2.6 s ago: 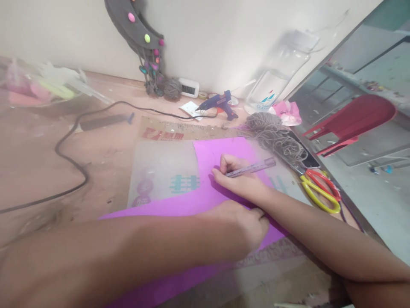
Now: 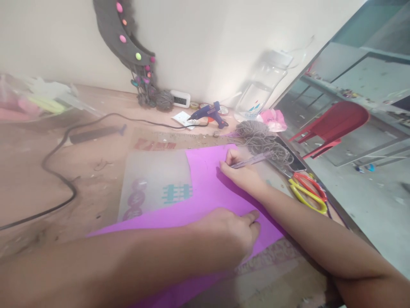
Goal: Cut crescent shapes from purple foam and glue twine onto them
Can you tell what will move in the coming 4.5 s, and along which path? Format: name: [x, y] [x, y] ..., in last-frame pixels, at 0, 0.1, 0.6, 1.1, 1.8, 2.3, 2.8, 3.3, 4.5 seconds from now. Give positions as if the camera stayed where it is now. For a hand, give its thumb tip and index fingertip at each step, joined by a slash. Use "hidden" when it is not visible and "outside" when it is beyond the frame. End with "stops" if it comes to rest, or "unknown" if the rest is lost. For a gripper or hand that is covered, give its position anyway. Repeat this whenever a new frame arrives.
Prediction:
translucent purple pen: [247, 162] [246, 163] [257, 156] [225, 143] [253, 142] [249, 155] [249, 155] [249, 157] [249, 164]
left hand: [249, 243]/[253, 228] [249, 242]/[253, 227] [249, 243]/[254, 229] [249, 244]/[255, 231] [245, 244]/[255, 229] [248, 244]/[243, 243] [248, 243]/[246, 239] [249, 243]/[250, 234] [249, 240]/[249, 235]
right hand: [222, 163]/[232, 166] [221, 165]/[231, 168] [227, 148]/[232, 153] [217, 137]/[216, 134] [227, 139]/[228, 148] [224, 157]/[234, 162] [223, 158]/[233, 163] [223, 159]/[234, 164] [219, 167]/[232, 170]

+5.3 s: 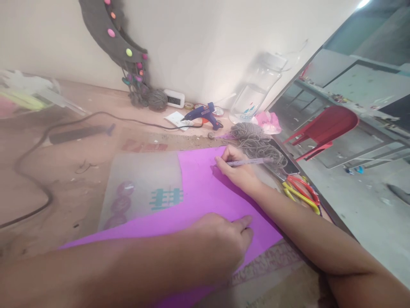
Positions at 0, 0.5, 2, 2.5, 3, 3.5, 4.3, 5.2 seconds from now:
translucent purple pen: [247, 162] [248, 158] [226, 138] [220, 187] [224, 192] [226, 169] [224, 183] [253, 150]
small gray eraser: [211, 136] [211, 136] [217, 135] [210, 173] [211, 177] [218, 160] [212, 173] [219, 149]
left hand: [238, 252]/[234, 249] [242, 246]/[246, 233] [223, 240]/[228, 214] [228, 242]/[228, 216] [230, 243]/[228, 212] [229, 241]/[228, 212] [228, 242]/[229, 213] [225, 236]/[227, 213]
right hand: [215, 158]/[225, 164] [226, 145]/[225, 150] [221, 143]/[216, 138] [218, 180]/[212, 181] [217, 177]/[213, 178] [226, 167]/[218, 163] [221, 174]/[214, 174] [243, 135]/[226, 154]

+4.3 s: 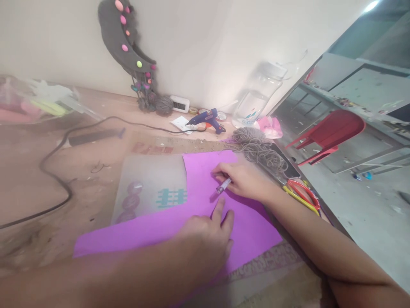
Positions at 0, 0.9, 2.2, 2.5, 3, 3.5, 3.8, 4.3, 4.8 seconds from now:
translucent purple pen: [225, 184] [252, 154] [242, 156] [241, 156] [243, 158] [243, 159] stops
small gray eraser: [214, 175] [221, 152] stops
right hand: [223, 176]/[216, 176] [243, 140]/[227, 157] [218, 155]/[227, 160] [219, 156]/[228, 161] [219, 158]/[228, 163] [219, 156]/[228, 162] [219, 157]/[228, 163] [219, 159]/[229, 165] [219, 162]/[229, 167]

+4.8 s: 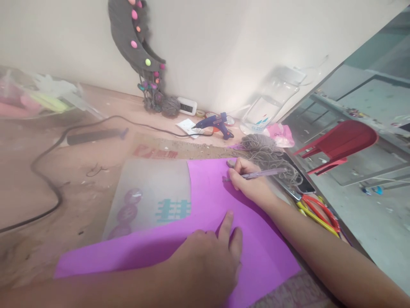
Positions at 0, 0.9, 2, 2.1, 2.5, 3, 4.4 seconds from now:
translucent purple pen: [259, 174] [246, 175] [240, 192] [243, 198] [249, 176] [265, 177] [247, 207]
small gray eraser: [231, 163] [229, 163] [225, 173] [222, 182] [233, 161] [232, 161] [223, 190]
right hand: [228, 172]/[239, 179] [230, 164]/[231, 162] [228, 179]/[225, 182] [228, 181]/[225, 183] [237, 161]/[235, 161] [244, 165]/[235, 179] [224, 194]/[222, 189]

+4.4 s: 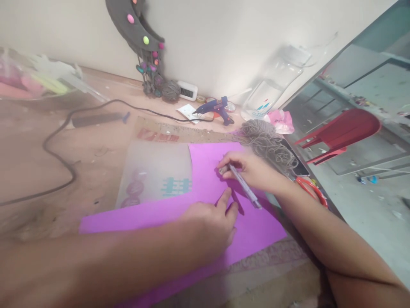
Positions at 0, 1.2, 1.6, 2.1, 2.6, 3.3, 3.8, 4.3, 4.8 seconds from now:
translucent purple pen: [243, 184] [233, 202] [229, 205] [247, 168] [263, 155] [256, 174] [241, 177] stops
small gray eraser: [222, 170] hidden hidden [234, 150] stops
left hand: [233, 228]/[234, 208] [228, 233]/[220, 231] [224, 231]/[221, 230] [229, 228]/[234, 205] [231, 231]/[233, 209] [222, 238]/[233, 221] [225, 237]/[233, 211] [225, 234]/[232, 213] [227, 232]/[231, 214]
right hand: [223, 173]/[222, 169] [219, 180]/[210, 184] [214, 185]/[206, 189] [233, 156]/[230, 154] [244, 140]/[221, 151] [227, 160]/[222, 166] [209, 176]/[222, 179] stops

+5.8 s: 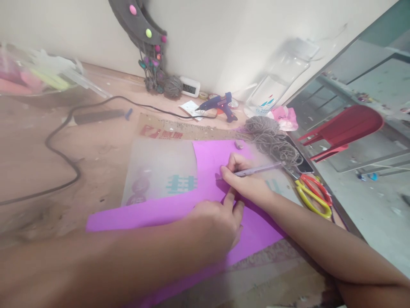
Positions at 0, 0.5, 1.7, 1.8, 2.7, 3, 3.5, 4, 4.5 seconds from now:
translucent purple pen: [253, 170] [255, 167] [257, 162] [258, 162] [264, 153] [261, 148] [261, 148] stops
right hand: [220, 170]/[234, 174] [225, 167]/[238, 170] [230, 162]/[241, 166] [231, 159]/[242, 164] [235, 149]/[246, 155] [233, 144]/[244, 151] [233, 146]/[244, 152] [234, 148]/[244, 154] [235, 150]/[245, 156]

